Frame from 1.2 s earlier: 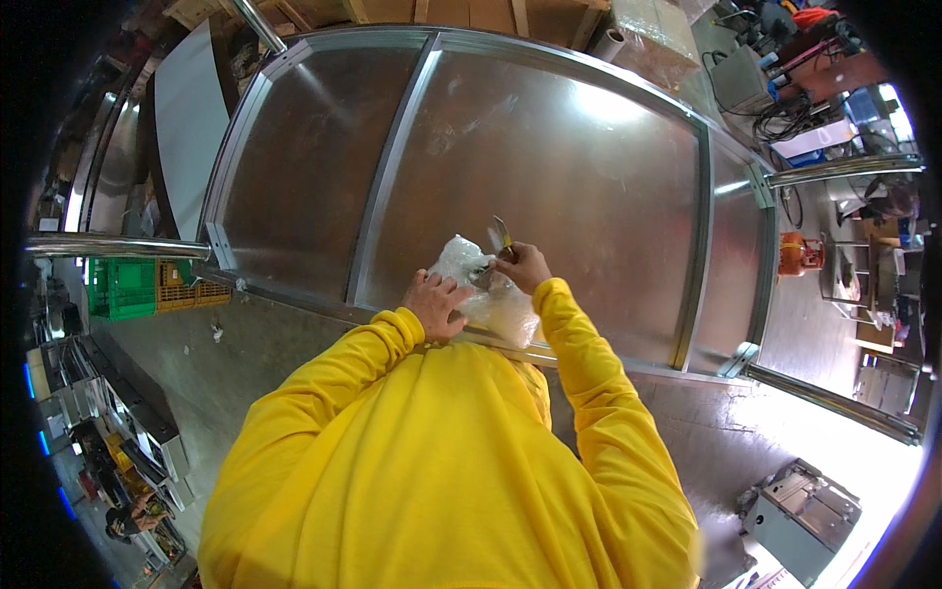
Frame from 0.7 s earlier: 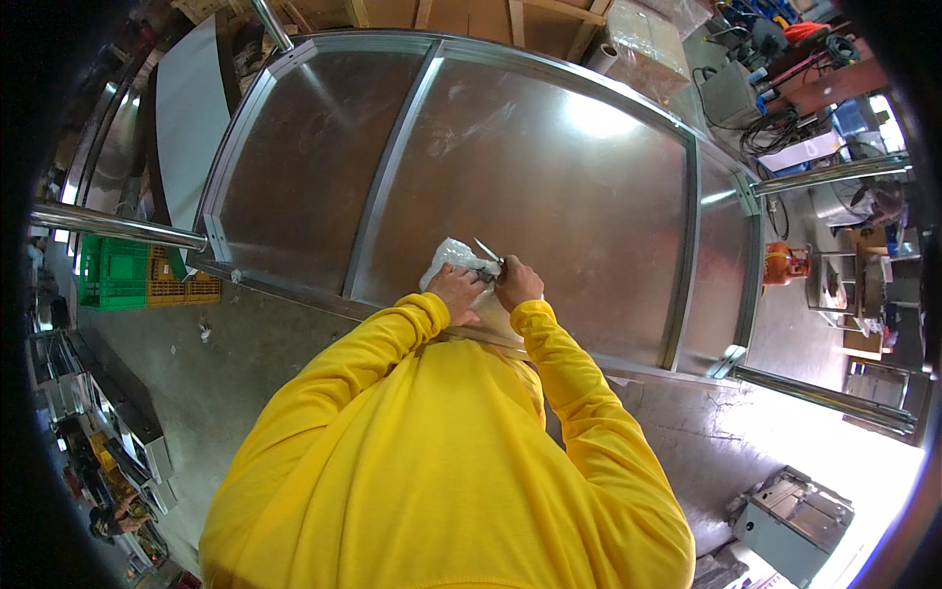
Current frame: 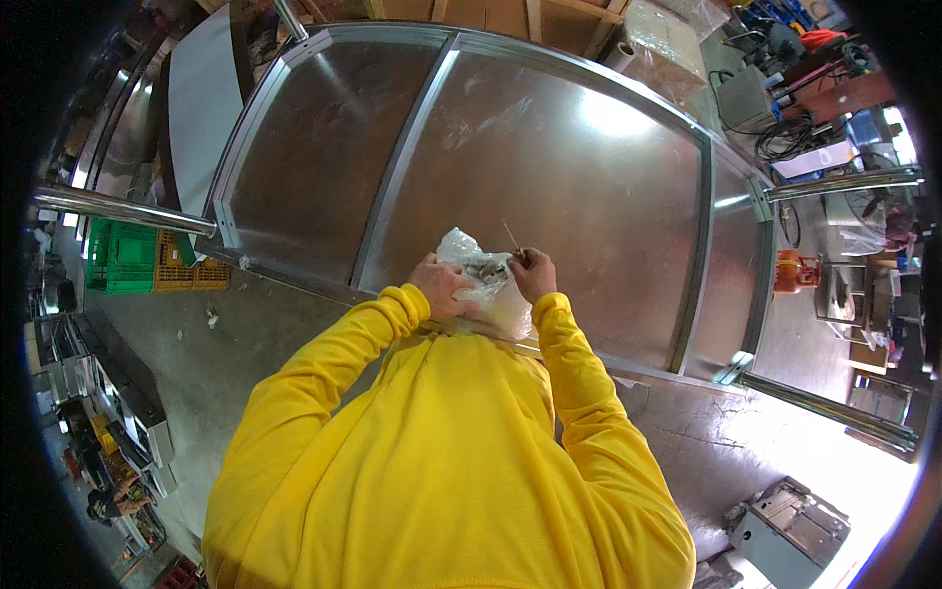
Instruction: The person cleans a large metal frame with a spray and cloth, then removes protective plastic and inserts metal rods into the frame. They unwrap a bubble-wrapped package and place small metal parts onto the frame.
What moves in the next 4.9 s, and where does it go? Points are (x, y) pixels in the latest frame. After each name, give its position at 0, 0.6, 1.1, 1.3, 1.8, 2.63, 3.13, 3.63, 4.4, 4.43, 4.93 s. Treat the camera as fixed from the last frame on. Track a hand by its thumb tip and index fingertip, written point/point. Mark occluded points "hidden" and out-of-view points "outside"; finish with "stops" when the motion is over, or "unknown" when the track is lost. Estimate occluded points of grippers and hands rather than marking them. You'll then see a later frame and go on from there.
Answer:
bubble-wrap package: (483, 286) (480, 285) (479, 275) (471, 274) (473, 270) (468, 273) (475, 275) (480, 275) (472, 285) (475, 285) (482, 288)
red-handled knife: (520, 250) (517, 262) (542, 262) (521, 265) (517, 255) (522, 280) (530, 301) (603, 264) (565, 265) stops
left hand: (472, 306)/(469, 285) (471, 308)/(469, 287) (495, 316)/(497, 279) (510, 303)/(494, 285) (492, 293)/(486, 284) (505, 303)/(496, 293) (498, 301)/(493, 301) (504, 301)/(491, 292) (516, 322)/(506, 325) (517, 326)/(507, 329) (476, 300)/(467, 296)
right hand: (510, 261)/(517, 260) (512, 277)/(523, 273) (517, 271)/(532, 274) (505, 277)/(525, 275) (509, 267)/(522, 273) (518, 292)/(530, 289) (534, 309)/(539, 304) (597, 273)/(596, 254) (507, 265)/(513, 269) (507, 265)/(512, 268) (504, 257)/(508, 263)

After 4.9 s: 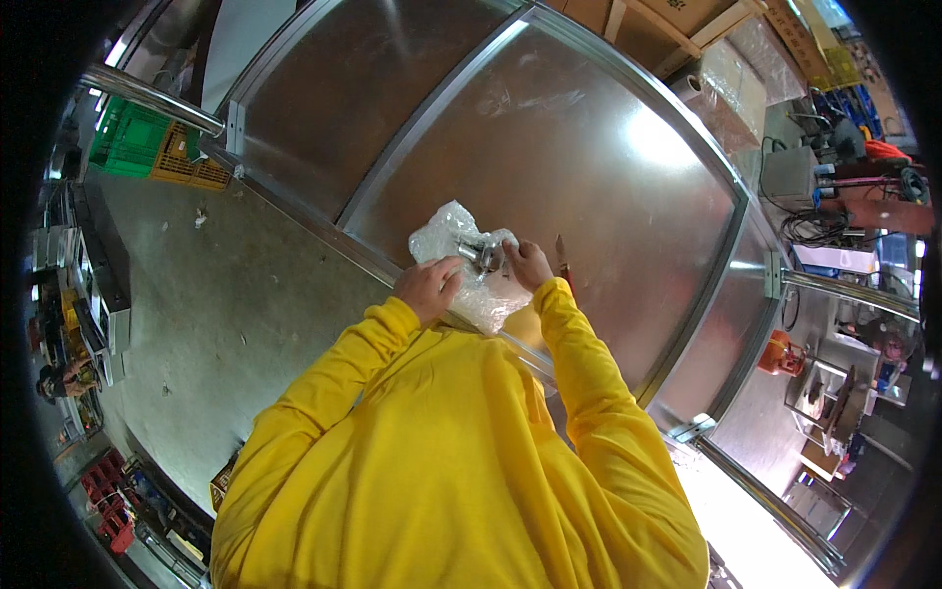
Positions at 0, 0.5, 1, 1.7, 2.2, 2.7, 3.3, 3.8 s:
bubble-wrap package: (471, 268) (472, 259) (474, 251) (472, 238) (493, 225) (482, 254) (448, 288) (450, 260)
small metal brackets, bolts and washers: (483, 256) (480, 249) (480, 242) (522, 195) (531, 189) stops
left hand: (461, 280)/(453, 272) (458, 254)/(447, 243) (468, 213)/(476, 178) (455, 198)/(467, 215) (471, 192)/(475, 204) (485, 205)/(492, 207) (442, 237)/(439, 253) (463, 201)/(480, 217)
right hand: (504, 243)/(506, 251) (518, 248)/(515, 247) (510, 276)/(505, 251) (513, 256)/(505, 243) (524, 254)/(512, 235) (511, 270)/(508, 254) (481, 296)/(482, 295) (462, 277)/(464, 281)

